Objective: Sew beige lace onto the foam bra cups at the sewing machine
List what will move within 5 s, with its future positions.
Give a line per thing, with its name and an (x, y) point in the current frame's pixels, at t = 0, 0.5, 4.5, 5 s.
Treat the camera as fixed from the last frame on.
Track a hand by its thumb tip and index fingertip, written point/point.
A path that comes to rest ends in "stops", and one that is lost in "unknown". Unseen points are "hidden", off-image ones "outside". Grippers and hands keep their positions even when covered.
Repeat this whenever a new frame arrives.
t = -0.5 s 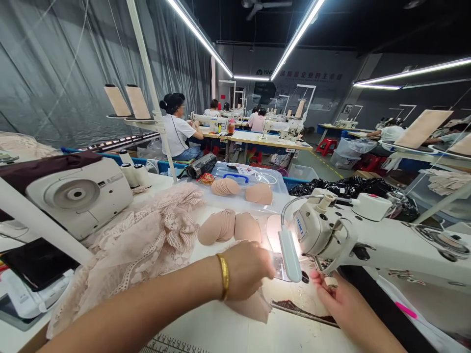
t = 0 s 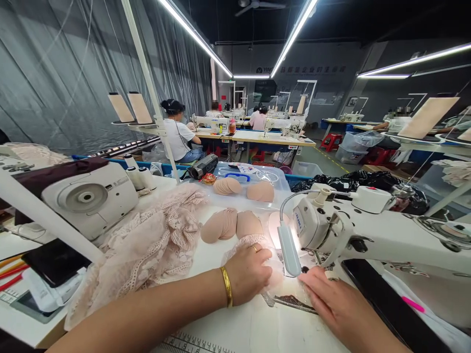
foam bra cup with beige lace: (265, 263) (261, 254) outside outside
left hand: (270, 281)/(260, 278) (271, 281)/(266, 283) (269, 327)/(275, 307) (274, 317)/(279, 307)
right hand: (310, 287)/(299, 283) (298, 289)/(285, 285) unknown

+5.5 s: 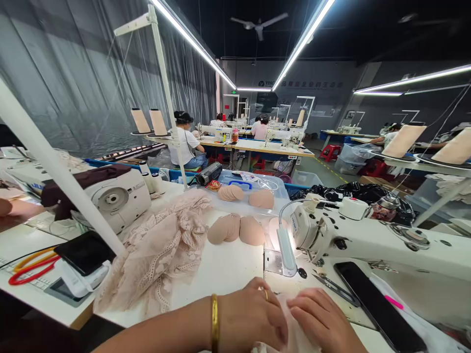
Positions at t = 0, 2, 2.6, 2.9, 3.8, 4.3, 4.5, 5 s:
foam bra cup with beige lace: (293, 329) (290, 295) (289, 292) (289, 290) (283, 272) (282, 284) (282, 282) (284, 274)
left hand: outside (269, 284)/(272, 285) (268, 278)/(270, 276) (268, 276)/(272, 275) (277, 305)/(273, 280) (267, 287)/(272, 287) (264, 281)/(273, 284) (268, 271)/(270, 274)
right hand: (295, 314)/(284, 311) (304, 284)/(294, 285) (308, 283)/(299, 272) (307, 275)/(303, 266) (306, 283)/(297, 282) (311, 288)/(303, 287) (302, 283)/(291, 274) (300, 279)/(292, 263)

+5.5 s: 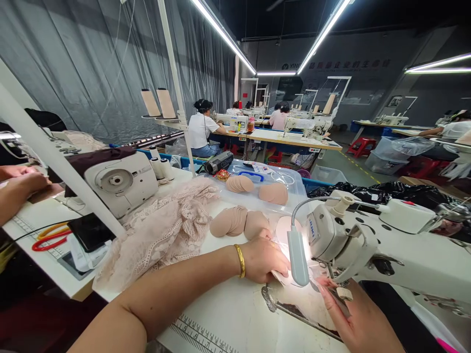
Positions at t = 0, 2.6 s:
foam bra cup with beige lace: (288, 275) (283, 258)
left hand: (272, 275)/(278, 277) (280, 251)/(278, 252)
right hand: (322, 292)/(319, 282) (306, 292)/(298, 281)

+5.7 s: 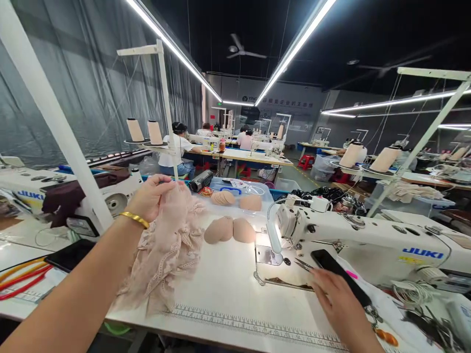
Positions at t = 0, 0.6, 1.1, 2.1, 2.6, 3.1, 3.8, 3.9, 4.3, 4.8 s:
beige lace piece: hidden (241, 297) (246, 264) (257, 308) (232, 301) stops
metal thread snips: (309, 269) (270, 277) (328, 291) (328, 291) (328, 291) (318, 287) (281, 273) (284, 273) (298, 271) (315, 268)
right hand: (313, 287)/(308, 277) (271, 291)/(270, 290) (301, 296)/(298, 282) (258, 324)/(264, 338) (278, 257)/(278, 262) (318, 298)/(315, 291) (281, 278)/(286, 289) (286, 275)/(291, 286) (286, 254)/(287, 259) (281, 255)/(280, 259)

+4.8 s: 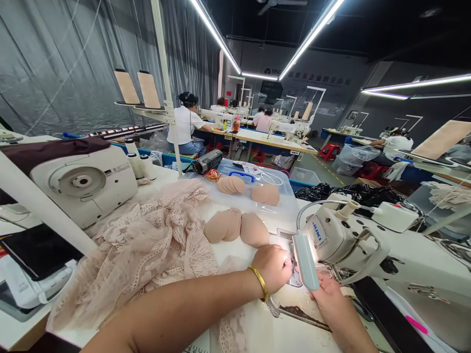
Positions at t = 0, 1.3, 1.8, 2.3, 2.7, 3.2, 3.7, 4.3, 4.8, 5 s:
left hand: (288, 267)/(283, 273) (288, 268)/(283, 273) (289, 269)/(286, 274) (290, 269)/(286, 273) (292, 270)/(286, 274) (293, 270)/(286, 275) (293, 270)/(286, 274) (251, 256)/(248, 250) (246, 286)/(243, 282) (247, 280)/(240, 264)
right hand: (303, 273)/(300, 276) (303, 276)/(300, 277) (302, 276)/(299, 275) (302, 272)/(298, 272) (302, 272)/(300, 276) (298, 274)/(300, 281) (295, 272)/(301, 280) (335, 303)/(336, 298) (285, 308)/(280, 282) (276, 291)/(276, 309)

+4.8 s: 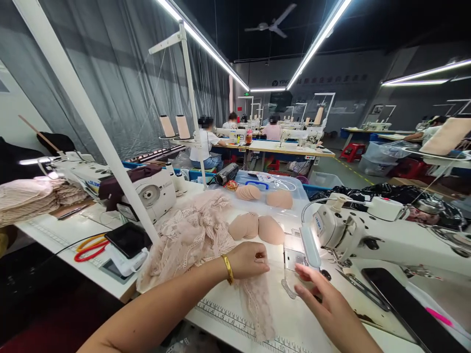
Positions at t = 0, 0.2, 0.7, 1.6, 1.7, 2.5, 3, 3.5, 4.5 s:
beige lace piece: (256, 299) (256, 299) (256, 299) (286, 283) (292, 269) (300, 279) (301, 283) (301, 277) (305, 280)
left hand: (266, 270)/(263, 267) (266, 264)/(260, 253) (247, 222)/(251, 220) (284, 276)/(279, 265) (276, 264)/(274, 267) (294, 282)/(289, 281) (296, 284)/(292, 281) (300, 280)/(293, 279) (302, 270)/(295, 270)
right hand: (297, 284)/(295, 269) (288, 269)/(291, 287) (295, 265)/(292, 276) (322, 293)/(313, 284) (316, 289)/(305, 280) (319, 289)/(303, 286) (320, 293)/(301, 291) (345, 272)/(344, 280) (322, 280)/(312, 279)

